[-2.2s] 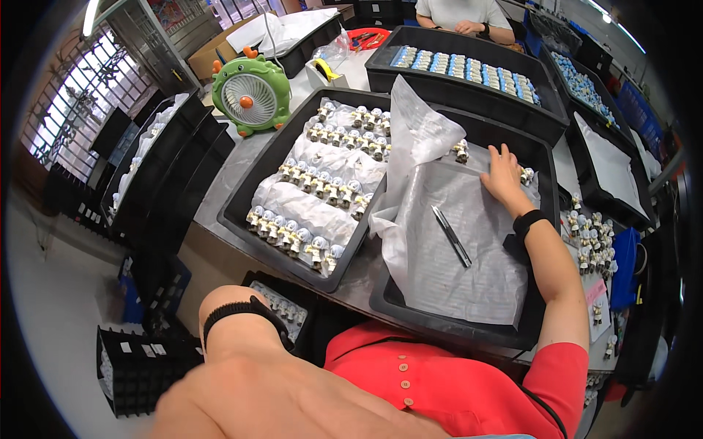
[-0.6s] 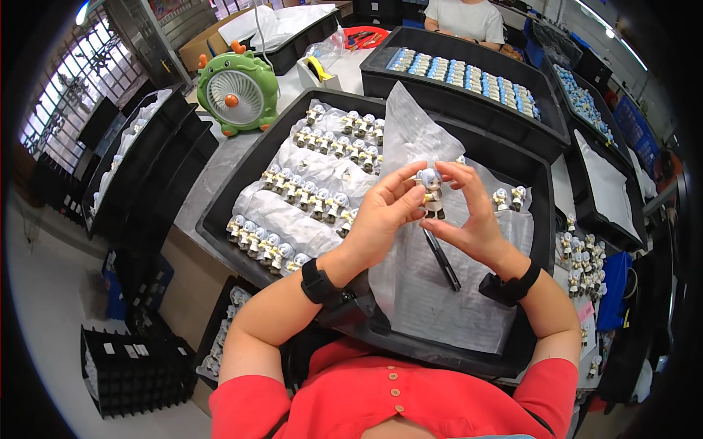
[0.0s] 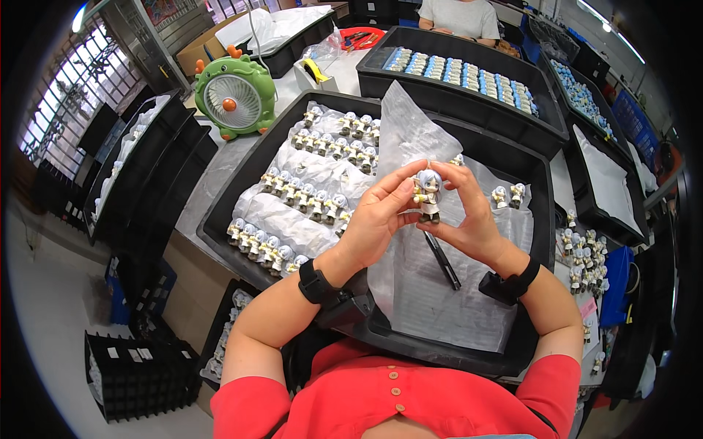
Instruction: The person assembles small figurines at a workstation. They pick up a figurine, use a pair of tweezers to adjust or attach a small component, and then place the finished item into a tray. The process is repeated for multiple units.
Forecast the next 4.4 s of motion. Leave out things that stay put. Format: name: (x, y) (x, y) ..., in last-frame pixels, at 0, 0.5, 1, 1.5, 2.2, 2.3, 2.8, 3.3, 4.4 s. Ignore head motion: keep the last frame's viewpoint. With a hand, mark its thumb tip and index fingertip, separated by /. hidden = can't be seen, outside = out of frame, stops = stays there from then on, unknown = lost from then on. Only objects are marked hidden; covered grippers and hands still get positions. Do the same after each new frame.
left hand: (408, 178)/(424, 162) (407, 179)/(425, 163) (419, 188)/(426, 163) (424, 195)/(426, 166) (432, 207)/(424, 165) (435, 212)/(427, 164) (432, 211)/(426, 162) (428, 201)/(425, 163) (420, 193)/(419, 171)

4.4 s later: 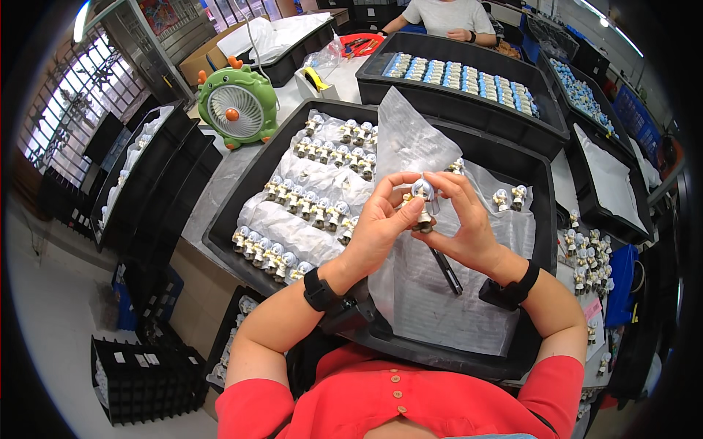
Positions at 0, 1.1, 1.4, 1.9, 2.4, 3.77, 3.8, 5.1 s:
left hand: (418, 198)/(417, 177) (402, 188)/(415, 176) (404, 188)/(414, 178) (425, 205)/(427, 182) (429, 212)/(425, 180) (424, 209)/(429, 187) (424, 209)/(429, 187) (414, 202)/(432, 176)

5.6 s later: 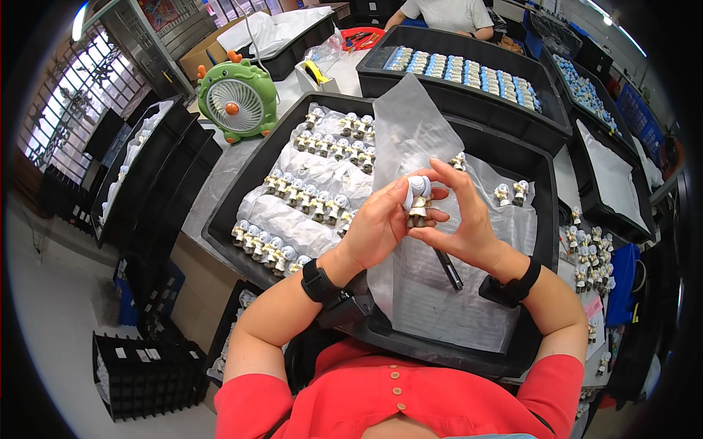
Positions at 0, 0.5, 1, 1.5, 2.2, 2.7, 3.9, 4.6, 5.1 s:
small blue-haired figurine in white: (418, 200) (418, 198) (327, 152) (312, 112) (344, 115) (336, 120) stops
left hand: (402, 175)/(435, 172) (399, 172)/(438, 175) (310, 128)/(321, 122) (319, 110)/(311, 104) (353, 118)/(343, 109) (408, 116)/(397, 113) outside (255, 394)/(261, 405) (412, 198)/(419, 185)
right hand: (416, 232)/(435, 160) (417, 231)/(434, 162) (438, 199)/(440, 163) (448, 190)/(448, 156) (454, 189)/(453, 164) (459, 182)/(457, 161) (459, 167)/(459, 156) (493, 182)/(492, 166) (498, 188)/(498, 175)

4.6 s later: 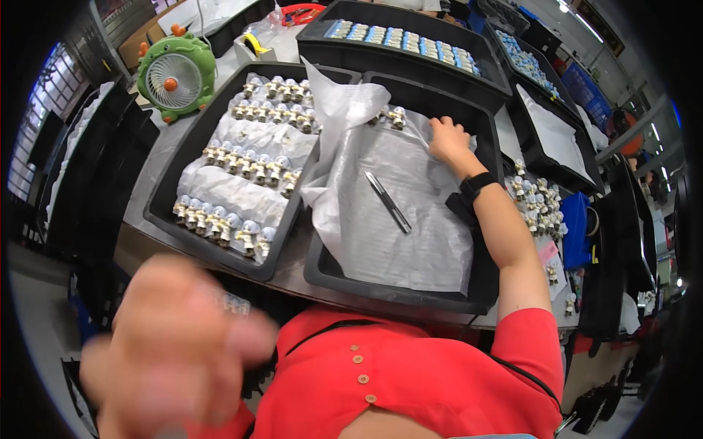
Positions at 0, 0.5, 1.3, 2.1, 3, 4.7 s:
small blue-haired figurine in white: hidden (437, 143) (369, 137) (366, 144) (372, 139) (366, 141)
left hand: (222, 347)/(233, 345) (358, 147)/(364, 136) (364, 143)/(368, 123) (363, 136)/(366, 119) (352, 131)/(362, 119) (363, 133)/(371, 130)
right hand: (435, 141)/(433, 127) (440, 146)/(439, 135) (370, 159)/(374, 105) (364, 180)/(368, 106) (367, 174)/(391, 94) (367, 173)/(368, 115)

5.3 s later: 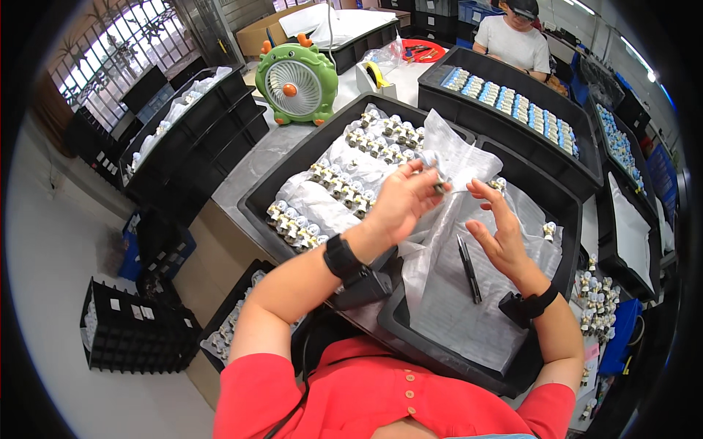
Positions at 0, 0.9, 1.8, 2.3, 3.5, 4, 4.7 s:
small blue-haired figurine in white: (433, 170) (376, 115) (382, 118) stops
small blue-haired figurine in white: (549, 230) (549, 230) (549, 230) (548, 222) (484, 213) stops
left hand: (431, 170)/(434, 165) (376, 120)/(371, 109) (460, 163)/(466, 155) (478, 236)/(484, 231) (469, 208)/(476, 192) (467, 204)/(479, 192) (458, 196)/(478, 188)
right hand: (466, 225)/(476, 181) (477, 217)/(482, 188) (493, 206)/(497, 192) (546, 232)/(546, 223) (457, 242)/(484, 179) (458, 243)/(488, 177) (459, 243)/(500, 174)

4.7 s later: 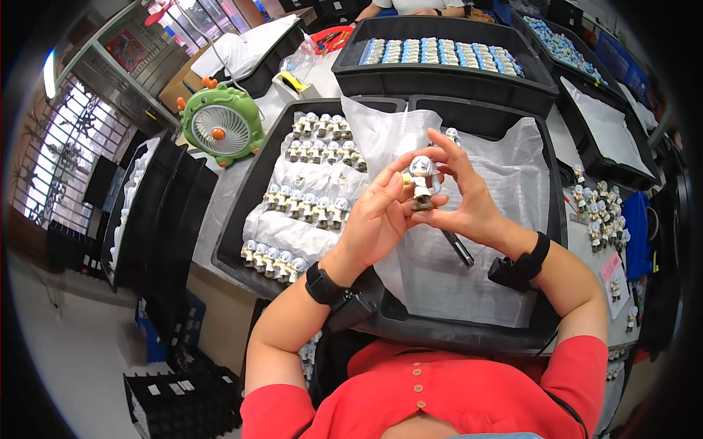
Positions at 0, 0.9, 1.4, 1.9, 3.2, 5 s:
small blue-haired figurine in white: (421, 182) (425, 205) (407, 194) (402, 182) stops
left hand: (395, 174)/(418, 155) (406, 185)/(428, 176) (380, 171)/(417, 167) (367, 168)/(401, 161) (394, 172)/(402, 162) (406, 179)/(400, 156)
right hand: (420, 219)/(432, 132) (419, 214)/(412, 160) (414, 228)/(412, 156) (420, 215)/(422, 185) (424, 198)/(414, 180) (428, 188)/(414, 174)

